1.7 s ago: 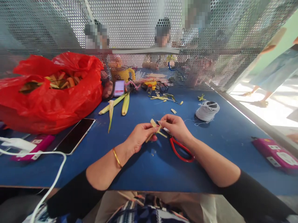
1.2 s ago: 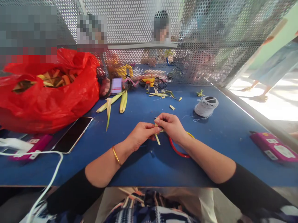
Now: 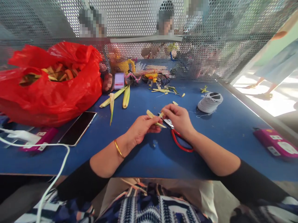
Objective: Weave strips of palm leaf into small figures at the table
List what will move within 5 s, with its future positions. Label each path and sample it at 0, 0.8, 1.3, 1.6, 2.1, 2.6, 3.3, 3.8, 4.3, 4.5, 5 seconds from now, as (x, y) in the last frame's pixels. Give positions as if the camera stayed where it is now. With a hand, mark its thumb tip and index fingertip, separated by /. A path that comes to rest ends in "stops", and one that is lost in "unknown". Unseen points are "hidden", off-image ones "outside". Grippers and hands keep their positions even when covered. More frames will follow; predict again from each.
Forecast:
woven palm leaf cross: (156, 120) (154, 114) (152, 111) (150, 115) (155, 120) (156, 121) (154, 114) (161, 126) (154, 115) (153, 114) (155, 112)
left hand: (162, 117)/(161, 121) (159, 115)/(160, 111) (156, 111)/(157, 108) (157, 112)/(156, 111) (159, 112)/(161, 118) (162, 119)/(162, 118) (158, 115)/(156, 111) (166, 122)/(165, 123) (160, 114)/(159, 115) (160, 116)/(157, 113) (158, 110)/(156, 110)
right hand: (162, 109)/(164, 112) (151, 123)/(153, 127) (157, 117)/(163, 122) (155, 118)/(161, 124) (158, 112)/(160, 116) (164, 108)/(164, 112) (152, 124)/(157, 132) (157, 116)/(159, 120) (162, 108)/(164, 117) (154, 119)/(159, 128) (156, 114)/(156, 118)

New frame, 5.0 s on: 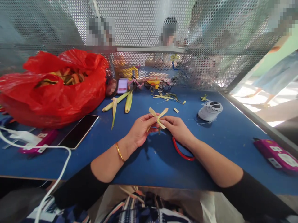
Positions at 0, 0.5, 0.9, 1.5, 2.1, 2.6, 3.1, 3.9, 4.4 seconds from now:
woven palm leaf cross: (158, 119) (159, 122) (158, 121) (158, 122) (158, 123) (155, 126) (152, 131) stops
pale palm leaf strip: hidden hidden hidden hidden hidden (166, 96) (165, 95) (169, 111) (158, 102)
left hand: (161, 117)/(159, 117) (160, 121)/(160, 122) (156, 120)/(160, 122) (157, 122)/(160, 121) (162, 121)/(161, 125) (158, 129)/(155, 124) (149, 106)/(152, 104) (161, 111)/(159, 115) (152, 105)/(152, 110)
right hand: (159, 120)/(158, 124) (159, 124)/(160, 128) (159, 125)/(162, 130) (159, 123)/(156, 127) (162, 120)/(160, 123) (174, 99)/(171, 100) (170, 101)/(173, 103) (176, 104)/(178, 110) (185, 145)/(178, 134)

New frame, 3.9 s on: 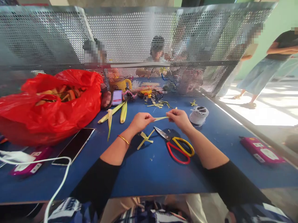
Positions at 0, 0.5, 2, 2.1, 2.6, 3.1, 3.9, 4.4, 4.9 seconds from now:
pale palm leaf strip: (161, 118) (151, 111) (148, 107) (152, 109) (155, 118) (151, 116) (151, 110) (149, 111) (152, 111)
scissors with red and yellow handles: (174, 144) (172, 143) (161, 126) stops
left hand: (154, 119)/(152, 123) (145, 113)/(145, 118) (147, 110)/(149, 112) (151, 111)/(151, 115) (160, 123)/(154, 116) (156, 121)/(155, 113) (155, 118)/(153, 117) (155, 118)/(153, 120) (158, 121)/(153, 120)
right hand: (166, 111)/(169, 116) (179, 150)/(172, 140) (155, 115)/(157, 116) (149, 110)/(154, 113) (155, 111)/(158, 115) (158, 112)/(156, 113) (153, 120)/(152, 122) (155, 119)/(156, 122) (156, 119)/(158, 115)

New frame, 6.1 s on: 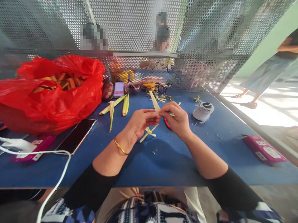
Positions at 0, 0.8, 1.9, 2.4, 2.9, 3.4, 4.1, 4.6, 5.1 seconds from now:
pale palm leaf strip: (155, 103) (158, 102) (158, 102) (159, 104) (155, 105) (160, 104) (157, 105) (163, 107) (157, 106)
left hand: (158, 114)/(157, 113) (160, 112)/(160, 113) (160, 111)/(159, 113) (160, 112)/(160, 114) (160, 112)/(157, 113) (162, 113)/(162, 114) (161, 112)/(158, 113) (164, 115)/(163, 115) (161, 112)/(158, 113)
right hand: (162, 112)/(161, 116) (161, 112)/(164, 110) (161, 111)/(162, 113) (160, 112)/(161, 112) (160, 113)/(160, 115) (161, 111)/(164, 112) (161, 112)/(161, 114) (161, 112)/(165, 113) (160, 112)/(161, 113)

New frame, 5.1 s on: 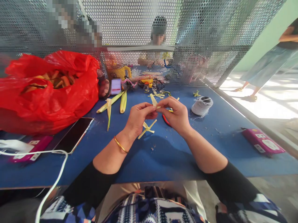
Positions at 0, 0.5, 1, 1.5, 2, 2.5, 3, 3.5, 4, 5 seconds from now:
pale palm leaf strip: (154, 102) (155, 103) (160, 103) (156, 103) (158, 104) (158, 105) stops

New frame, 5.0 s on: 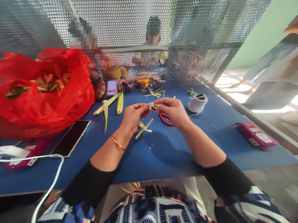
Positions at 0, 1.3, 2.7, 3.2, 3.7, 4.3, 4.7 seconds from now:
pale palm leaf strip: (151, 105) (136, 97) (137, 101) (149, 104) (154, 108) (148, 105) (149, 104)
scissors with red and yellow handles: (164, 116) (158, 112) (163, 113) (162, 119) stops
left hand: (152, 104)/(149, 106) (135, 98)/(136, 100) (138, 100)/(137, 103) (149, 102)/(148, 104) (155, 106)/(154, 107) (151, 102)/(148, 104) (151, 103)/(149, 105)
right hand: (156, 107)/(155, 106) (151, 120)/(154, 109) (158, 115)/(161, 111) (153, 111)/(152, 108) (153, 109)/(154, 111) (181, 114)/(180, 114) (181, 106)/(179, 108)

